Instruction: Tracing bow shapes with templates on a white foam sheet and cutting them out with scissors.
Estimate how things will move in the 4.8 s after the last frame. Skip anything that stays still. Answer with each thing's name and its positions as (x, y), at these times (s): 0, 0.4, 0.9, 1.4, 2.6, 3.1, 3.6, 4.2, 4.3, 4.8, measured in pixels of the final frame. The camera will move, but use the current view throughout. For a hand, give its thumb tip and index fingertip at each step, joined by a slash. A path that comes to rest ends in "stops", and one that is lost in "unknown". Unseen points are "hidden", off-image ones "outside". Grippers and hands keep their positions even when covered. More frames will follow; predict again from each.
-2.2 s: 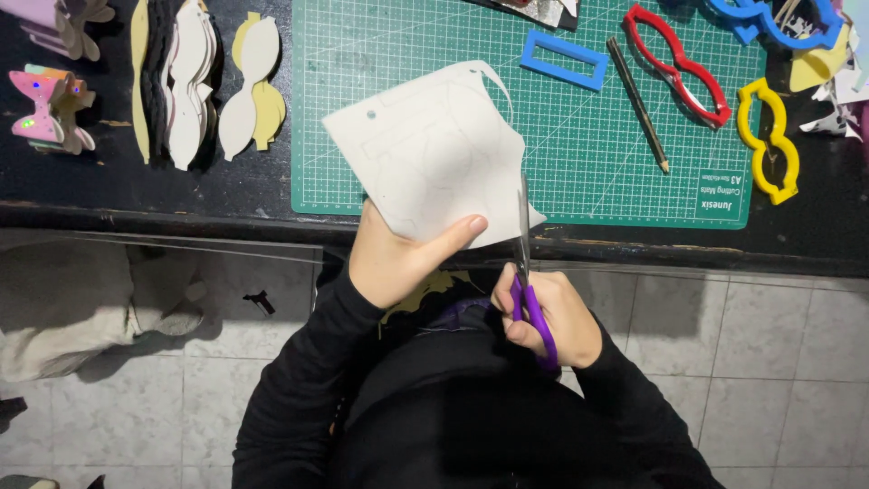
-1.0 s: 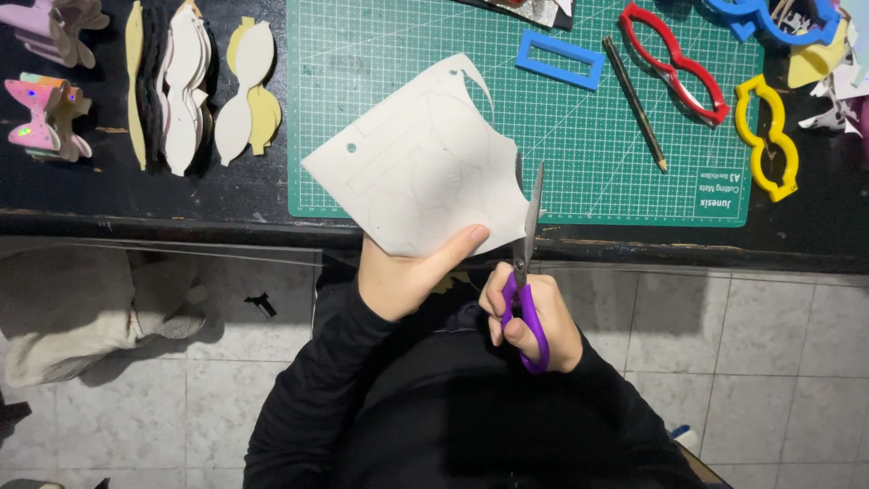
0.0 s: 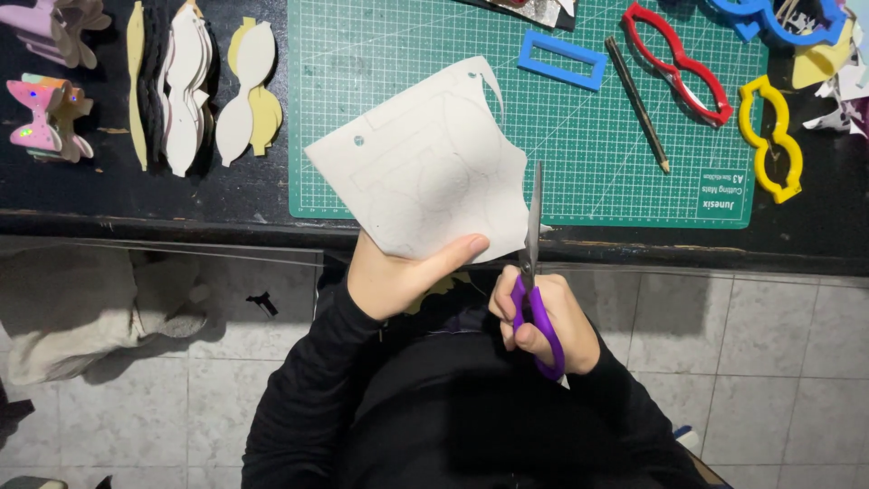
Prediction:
white foam sheet: (424, 163) (427, 166) (435, 169) (436, 169) (447, 181) (458, 196) (462, 197) (465, 197) stops
left hand: (477, 246)/(466, 197) (475, 246)/(463, 196) (477, 252)/(467, 187) (477, 254)/(465, 183) (473, 270)/(469, 184) (469, 282)/(474, 190) (471, 283)/(479, 193) (472, 285)/(476, 198) (475, 284)/(477, 194) (478, 282)/(481, 200)
right hand: (523, 338)/(516, 316) (515, 336)/(524, 325) (527, 340)/(519, 313) (523, 337)/(528, 318) (532, 346)/(538, 324) (535, 350)/(533, 325) (538, 354)/(528, 326) (537, 351)/(535, 330) (540, 353)/(531, 329) (539, 351)/(531, 321)

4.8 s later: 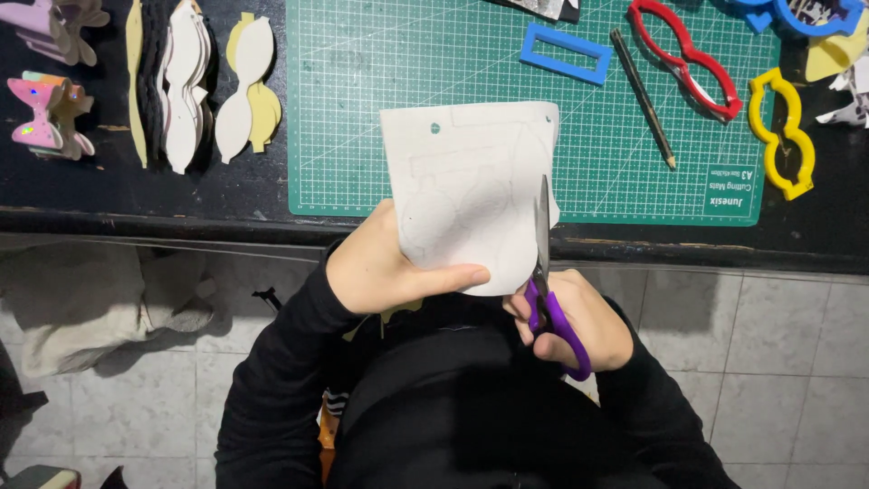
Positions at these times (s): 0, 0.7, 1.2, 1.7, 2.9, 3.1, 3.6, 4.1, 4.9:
white foam sheet: (470, 194) (475, 196) (480, 203) (479, 203) (486, 212) (482, 211) (480, 210) (491, 212) (493, 229)
purple-handled scissors: (543, 288) (547, 290) (548, 289) (547, 288) (542, 296) (542, 296) (541, 297) (545, 303) (543, 305)
left hand: (479, 280)/(483, 196) (473, 283)/(480, 202) (477, 290)/(492, 196) (475, 288)/(491, 199) (491, 246)/(484, 200) (491, 245)/(484, 202) (491, 247)/(482, 208) (492, 230)/(484, 150) (490, 244)/(470, 160)
right hand: (541, 351)/(536, 319) (544, 354)/(551, 326) (548, 356)/(550, 322) (544, 352)/(559, 324) (526, 335)/(509, 327) (525, 334)/(509, 328) (519, 326)/(515, 330) (520, 327)/(506, 318) (522, 324)/(489, 316)

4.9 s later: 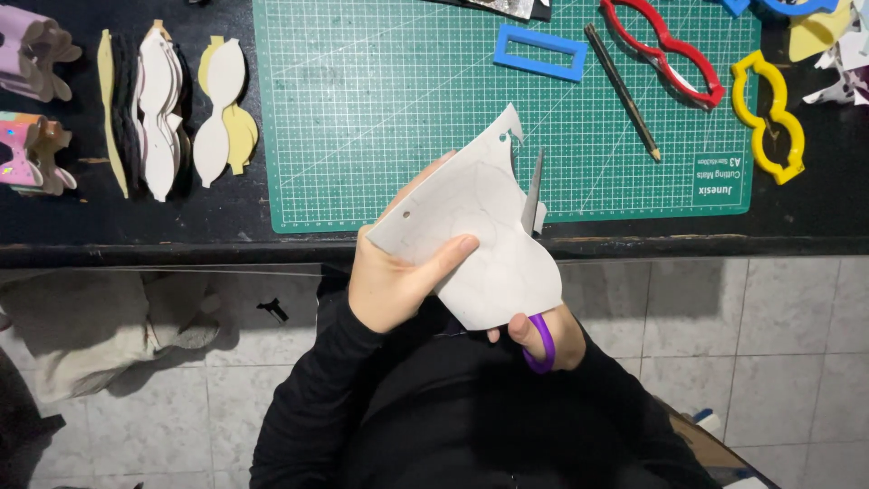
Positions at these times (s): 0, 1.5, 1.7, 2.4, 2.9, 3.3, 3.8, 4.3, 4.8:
white foam sheet: (475, 228) (474, 234) (475, 239) (470, 245) (465, 251) (463, 253) (465, 263) (459, 264) (457, 271)
purple-handled scissors: (536, 302) (546, 294) (547, 291) (541, 280) stops
left hand: (473, 245)/(448, 161) (470, 251)/(460, 154) (471, 258)/(466, 159) (469, 259)/(470, 159) (471, 266)/(477, 160) (468, 268)/(476, 160) (466, 275)/(482, 161) (456, 274)/(479, 158) (454, 278)/(478, 141)
right hand: (515, 322)/(485, 315) (526, 317)/(502, 314) (535, 323)/(501, 315) (534, 323)/(511, 312) (536, 330)/(506, 297) (538, 331)/(535, 313) (538, 338)/(540, 318) (541, 337)/(547, 316) (549, 342)/(541, 317)

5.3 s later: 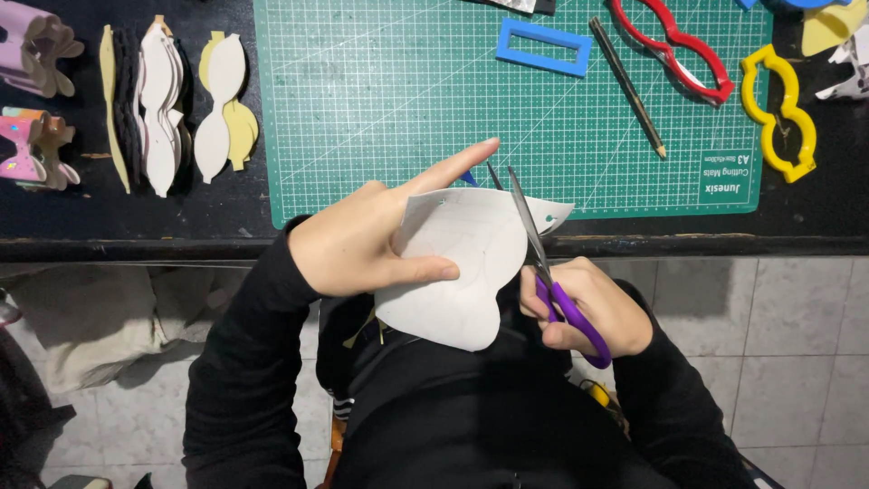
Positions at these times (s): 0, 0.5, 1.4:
left hand: (453, 274)/(478, 134) (455, 275)/(482, 143) (470, 283)/(475, 214)
right hand: (548, 340)/(556, 314) (543, 343)/(562, 316) (523, 332)/(539, 317)

